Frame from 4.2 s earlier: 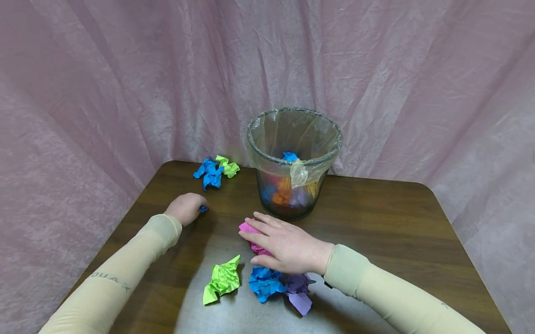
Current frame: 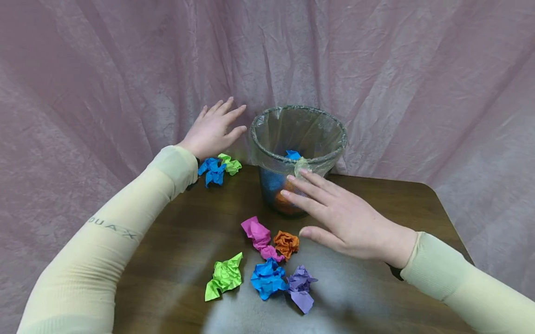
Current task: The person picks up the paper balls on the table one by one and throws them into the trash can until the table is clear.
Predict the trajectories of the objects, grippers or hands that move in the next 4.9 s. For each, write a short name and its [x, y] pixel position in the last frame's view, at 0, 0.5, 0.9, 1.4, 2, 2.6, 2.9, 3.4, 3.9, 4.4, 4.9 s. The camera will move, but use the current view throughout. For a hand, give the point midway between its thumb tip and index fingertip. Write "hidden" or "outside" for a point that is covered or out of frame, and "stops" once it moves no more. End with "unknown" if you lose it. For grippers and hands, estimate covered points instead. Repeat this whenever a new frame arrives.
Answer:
blue crumpled paper ball: [215, 176] [215, 176] [215, 176] [221, 180] [219, 180] [212, 186] [213, 189] [214, 197] [218, 204] [223, 217] [220, 222]
right hand: [289, 211] [268, 242] [260, 248] [258, 240] [251, 237] stops

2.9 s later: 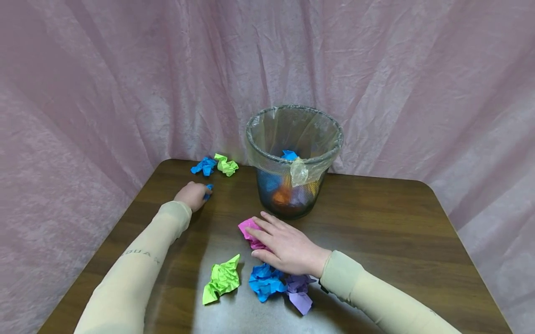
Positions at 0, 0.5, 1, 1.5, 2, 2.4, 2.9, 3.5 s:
blue crumpled paper ball: [208, 191] [209, 199] [213, 206] [218, 220] [215, 224] [212, 219] [212, 205] [213, 171]
left hand: [207, 196] [208, 203] [209, 212] [219, 216] [219, 220] [216, 216] [217, 200] [220, 168]

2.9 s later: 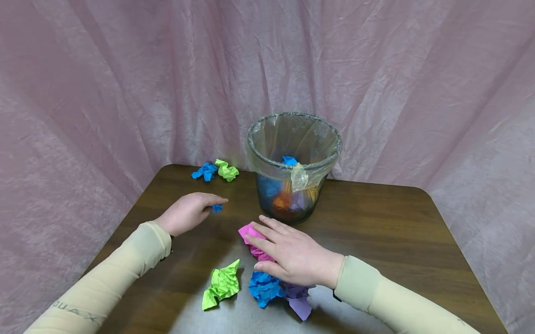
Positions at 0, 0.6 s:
blue crumpled paper ball: [217, 208] [220, 174]
left hand: [218, 204] [222, 173]
right hand: [248, 251] [256, 222]

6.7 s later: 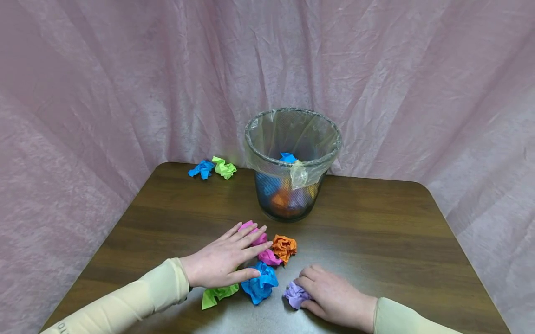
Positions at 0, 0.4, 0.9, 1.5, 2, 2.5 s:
purple crumpled paper ball: [296, 294] [294, 299] [297, 297] [316, 280] [334, 257] [354, 225]
right hand: [293, 292] [289, 297] [291, 295] [313, 276] [327, 254] [344, 228]

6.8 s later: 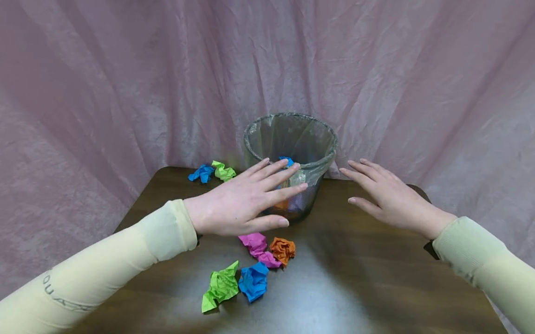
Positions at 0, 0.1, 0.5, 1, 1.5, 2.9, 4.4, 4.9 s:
orange crumpled paper ball: [283, 250] [283, 250] [283, 250] [283, 250] [283, 250] [283, 254] [321, 238] [342, 221]
left hand: [293, 204] [293, 216] [280, 242] [264, 241] [248, 227] [254, 234] [278, 244] [291, 249]
right hand: [342, 185] [341, 192] [328, 218] [306, 244] [281, 254] [278, 255] [323, 242] [345, 225]

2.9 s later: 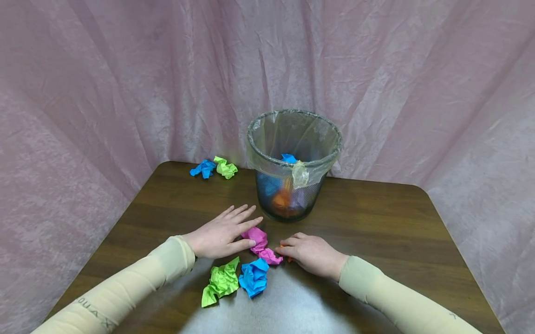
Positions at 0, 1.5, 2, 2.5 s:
orange crumpled paper ball: [284, 251] [323, 236] [345, 220] [354, 200]
left hand: [256, 230] [279, 242] [293, 247] [302, 245]
right hand: [279, 253] [325, 241] [347, 225] [354, 208]

